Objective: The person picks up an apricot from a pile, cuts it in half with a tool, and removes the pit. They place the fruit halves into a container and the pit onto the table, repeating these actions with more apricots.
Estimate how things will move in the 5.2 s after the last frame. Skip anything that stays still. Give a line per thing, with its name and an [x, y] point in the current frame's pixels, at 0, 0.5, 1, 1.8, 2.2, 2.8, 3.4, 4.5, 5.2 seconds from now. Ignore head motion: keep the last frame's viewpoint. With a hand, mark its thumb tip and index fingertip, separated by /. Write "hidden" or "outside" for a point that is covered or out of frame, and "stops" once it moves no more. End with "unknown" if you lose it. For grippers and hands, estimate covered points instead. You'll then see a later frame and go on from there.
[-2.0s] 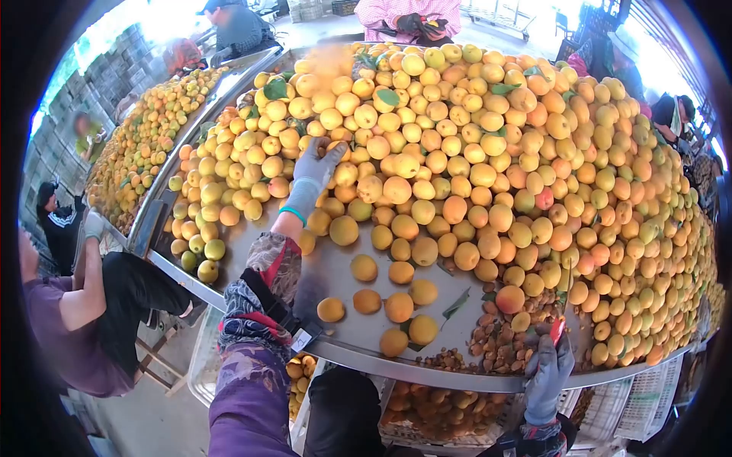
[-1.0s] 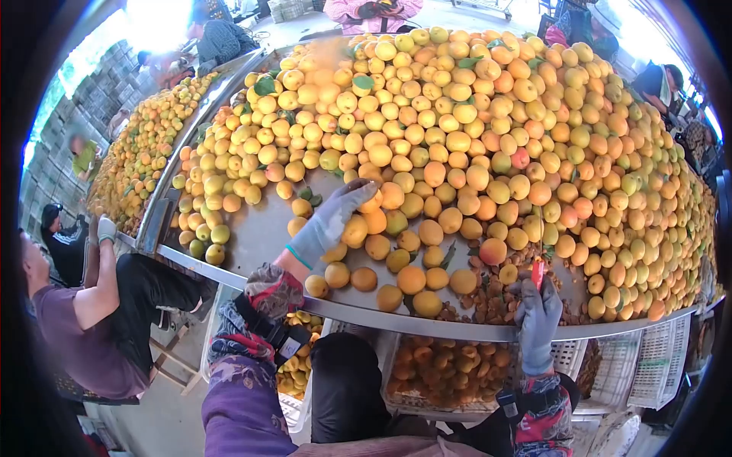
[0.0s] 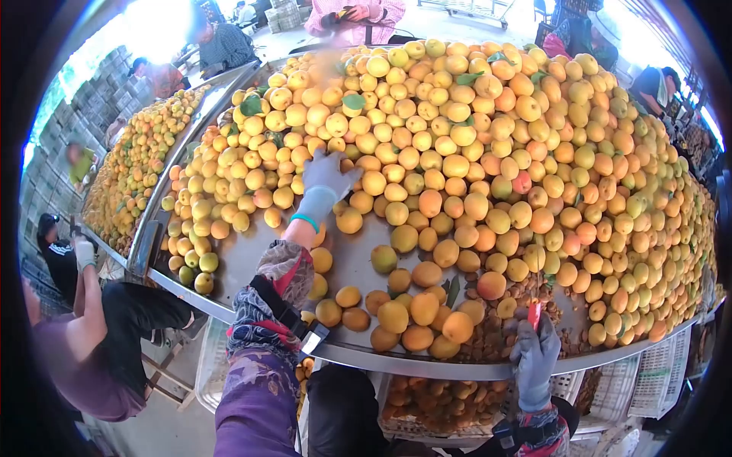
red-handled curved pitting knife: [535, 305] [533, 304] [533, 300] [532, 300] [531, 299] [531, 301] [531, 300] [534, 298] [543, 318]
brown spoiled apricot: hidden hidden hidden hidden hidden hidden hidden [299, 214] [435, 335]
bunch of orange apricots: [419, 302] [419, 302] [423, 278] [405, 286] stops
left hand: [358, 173]/[342, 161] [385, 177]/[372, 166] [436, 224]/[448, 212] [373, 157]/[360, 144] [397, 176]/[392, 169] [357, 157]/[363, 136] [364, 146]/[358, 131] [292, 216]/[288, 194] [297, 252]/[317, 218]
right hand: [526, 325]/[523, 312] [526, 321]/[518, 315] [523, 319]/[519, 312] [524, 316]/[519, 310] [521, 316]/[518, 311] [521, 318]/[517, 311] [522, 319]/[516, 312] [526, 317]/[519, 313] [523, 344]/[527, 325]

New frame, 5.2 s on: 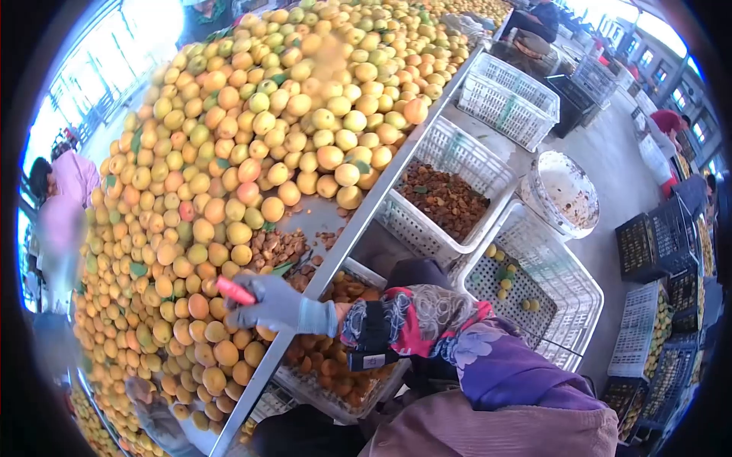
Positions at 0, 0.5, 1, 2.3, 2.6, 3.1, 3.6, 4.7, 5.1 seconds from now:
red-handled curved pitting knife: [229, 288] [330, 295] hidden [272, 229] [271, 231] [268, 233] [269, 234] [243, 283] [223, 258]
yellow-green apricot: hidden hidden hidden [137, 341] [137, 341] [137, 339] [131, 341] [219, 303] [176, 339]
brown spoiled apricot: [216, 368] [328, 326] hidden hidden hidden hidden hidden hidden hidden
left hand: [144, 408]/[134, 385] [323, 353]/[319, 327] [235, 420]/[225, 408] [164, 375]/[151, 364] [146, 390]/[143, 375] [141, 349]/[134, 341] [125, 348]/[130, 335] [194, 315]/[210, 290] [156, 348]/[160, 329]
right hand: [232, 320]/[231, 302] [358, 340]/[333, 317] [556, 174]/[561, 156] [270, 250]/[268, 235] [271, 253]/[268, 238] [270, 255]/[265, 239] [270, 255]/[267, 241] [248, 316]/[246, 294] [230, 289]/[238, 278]

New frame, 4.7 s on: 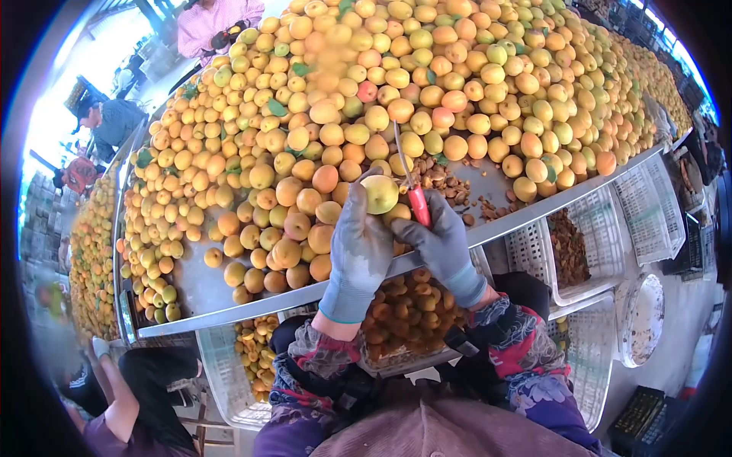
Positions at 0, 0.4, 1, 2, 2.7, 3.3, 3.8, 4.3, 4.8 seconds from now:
red-handled curved pitting knife: [414, 192] [408, 157] [397, 182] [378, 197] [397, 196] [387, 205] [381, 209] stops
yellow-green apricot: [379, 193] [299, 195] [325, 194] [352, 197] [352, 180] [353, 184] [351, 175] [335, 179] [339, 179]
left hand: [344, 186]/[373, 175] [266, 189]/[284, 174] [303, 197]/[328, 164] [345, 191]/[355, 176] [328, 175]/[353, 152] [335, 184]/[357, 155] [335, 180]/[355, 162] [315, 173]/[341, 159] [319, 172]/[342, 161]
right hand: [396, 225]/[406, 204] [394, 188]/[405, 184] [406, 200]/[384, 210] [378, 210]/[371, 220] [402, 208]/[396, 224] [387, 224]/[381, 224] [377, 223]/[375, 214] [372, 229]/[383, 225] [375, 230]/[390, 224]

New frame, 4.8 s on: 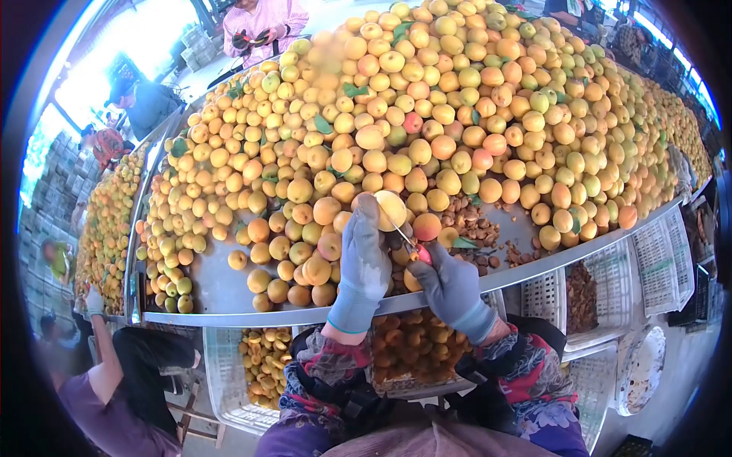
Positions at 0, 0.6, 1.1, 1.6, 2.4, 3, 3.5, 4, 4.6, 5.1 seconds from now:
red-handled curved pitting knife: [415, 247] [416, 245] [414, 246] [413, 248] [470, 213] [466, 199] [451, 205] [453, 200] [422, 237] [485, 209]
yellow-green apricot: [385, 211] [389, 211] [394, 217] [392, 217] [382, 213] [437, 227] hidden hidden hidden [411, 240]
left hand: [368, 202]/[389, 193] [377, 203]/[389, 192] [378, 205]/[396, 201] [377, 207]/[393, 198] [379, 211]/[387, 199] [442, 237]/[435, 202] [418, 230]/[438, 223] [424, 219]/[444, 216] [403, 225]/[430, 221] [389, 218]/[419, 215]
right hand: [411, 264]/[425, 259] [410, 263]/[426, 258] [411, 262]/[409, 262] [409, 260]/[409, 265] [461, 236]/[448, 244] [448, 208]/[446, 210] [436, 214]/[444, 220] [437, 211]/[445, 221] [429, 236]/[436, 229] [480, 218]/[453, 241]

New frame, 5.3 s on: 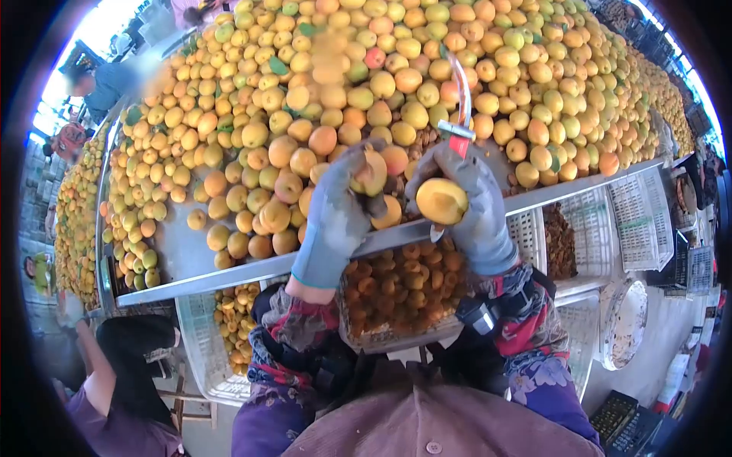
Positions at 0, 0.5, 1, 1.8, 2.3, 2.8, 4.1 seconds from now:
red-handled curved pitting knife: [459, 135] [249, 136] [514, 78] [490, 99] [502, 104] [502, 100] [485, 135]
yellow-green apricot: [369, 173] [369, 176] [368, 180] [398, 156] [409, 170] [417, 176] [434, 182]
apricot half without pit: [441, 201] [262, 245] hidden hidden hidden hidden hidden
left hand: [355, 152]/[378, 151] [363, 182]/[356, 159] [383, 205]/[380, 146] [410, 182]/[407, 131] [420, 195]/[421, 145] [424, 198]/[420, 135] [439, 204]/[449, 158]
right hand: [453, 147]/[425, 168] [231, 213]/[238, 200] [489, 80]/[449, 92] [481, 101]/[440, 107] [480, 102]/[451, 109] [512, 106]/[468, 118] [502, 123]/[468, 136]

